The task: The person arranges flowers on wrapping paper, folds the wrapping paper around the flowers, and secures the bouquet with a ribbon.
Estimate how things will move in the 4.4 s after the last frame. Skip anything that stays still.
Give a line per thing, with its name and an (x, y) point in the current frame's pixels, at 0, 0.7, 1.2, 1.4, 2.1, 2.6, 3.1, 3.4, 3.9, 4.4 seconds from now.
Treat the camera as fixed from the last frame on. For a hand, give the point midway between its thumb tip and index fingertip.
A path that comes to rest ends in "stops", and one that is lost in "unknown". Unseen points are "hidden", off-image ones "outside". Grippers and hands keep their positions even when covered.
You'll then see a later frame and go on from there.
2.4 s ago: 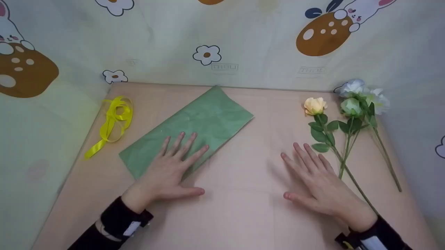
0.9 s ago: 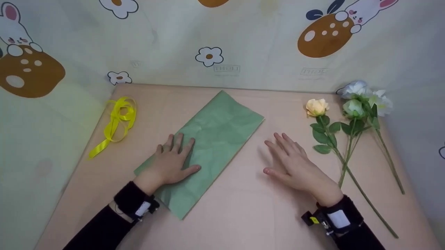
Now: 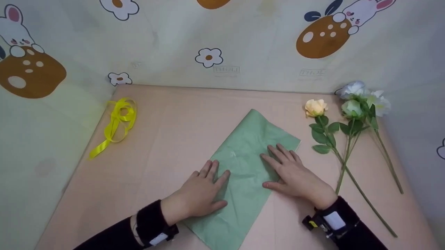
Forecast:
green and cream wrapping paper: (243, 177) (248, 177) (247, 176) (247, 176) (252, 176) (264, 171) (236, 164) (230, 164) (227, 168) (227, 167)
left hand: (225, 189) (225, 196) (219, 190) (219, 190) (222, 190) (228, 171) (207, 141) (193, 150) (175, 156) (173, 153)
right hand: (260, 171) (278, 149) (273, 159) (273, 158) (277, 165) (283, 149) (222, 181) (212, 200) (250, 170) (266, 167)

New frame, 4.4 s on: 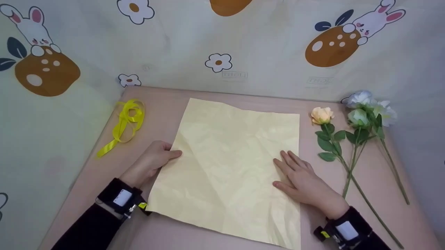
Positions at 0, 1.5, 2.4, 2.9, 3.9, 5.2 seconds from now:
green and cream wrapping paper: (233, 171) (245, 171) (245, 179) (247, 183) (246, 179) (246, 179)
left hand: (179, 155) (196, 140) (198, 170) (195, 175) (198, 179) (205, 165)
right hand: (271, 173) (272, 182) (292, 171) (289, 183) (281, 194) (331, 162)

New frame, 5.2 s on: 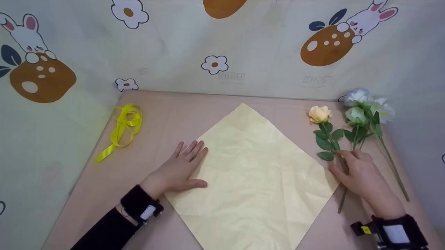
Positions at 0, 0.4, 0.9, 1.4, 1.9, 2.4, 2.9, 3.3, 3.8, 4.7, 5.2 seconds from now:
peach rose: (337, 154) (337, 154) (339, 155) (340, 155) (349, 137) (328, 133) (274, 136) (253, 134) (247, 136) (244, 139) (243, 138)
right hand: (330, 160) (341, 158) (342, 166) (344, 165) (353, 149) (326, 145) (272, 147) (251, 140) (244, 139) (241, 143) (240, 143)

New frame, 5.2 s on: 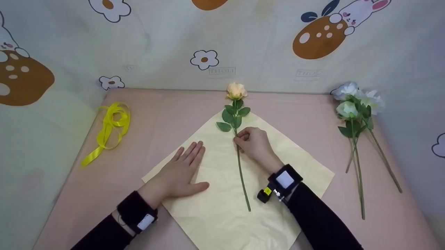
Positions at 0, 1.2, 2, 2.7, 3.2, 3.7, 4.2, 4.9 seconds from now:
pale green rose: (354, 140) (354, 140) (353, 140) (361, 138) (355, 135) (331, 122) (282, 120) (248, 128)
right hand: (233, 141) (355, 141) (352, 149) (361, 149) (354, 139) (326, 124) (280, 120) (246, 131)

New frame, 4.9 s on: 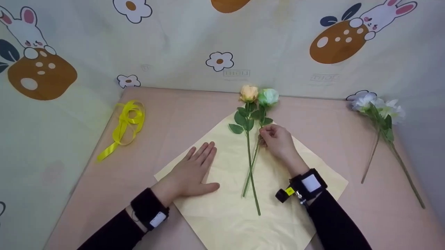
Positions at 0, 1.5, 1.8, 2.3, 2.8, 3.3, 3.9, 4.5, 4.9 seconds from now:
pale blue rose: (391, 140) (391, 140) (391, 140) (391, 140) (391, 140) (392, 136) (372, 121) (308, 118) (341, 121)
white flower with thin stem: (393, 112) (393, 112) (393, 112) (393, 112) (393, 112) (393, 112) (389, 116) (323, 115) (319, 109)
right hand: (258, 133) (260, 133) (276, 132) (356, 129) (397, 142) (390, 144) (366, 129) (304, 125) (337, 126)

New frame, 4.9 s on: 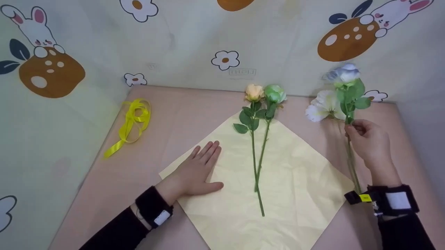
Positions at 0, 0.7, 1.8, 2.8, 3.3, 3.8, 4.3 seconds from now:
pale blue rose: (348, 122) (358, 125) (245, 127) (250, 128) (244, 131) stops
white flower with thin stem: (327, 109) (332, 109) (332, 109) (332, 109) (332, 109) (332, 109) (337, 104)
right hand: (345, 127) (351, 129) (244, 132) (248, 140) (256, 136) (343, 139) (335, 137)

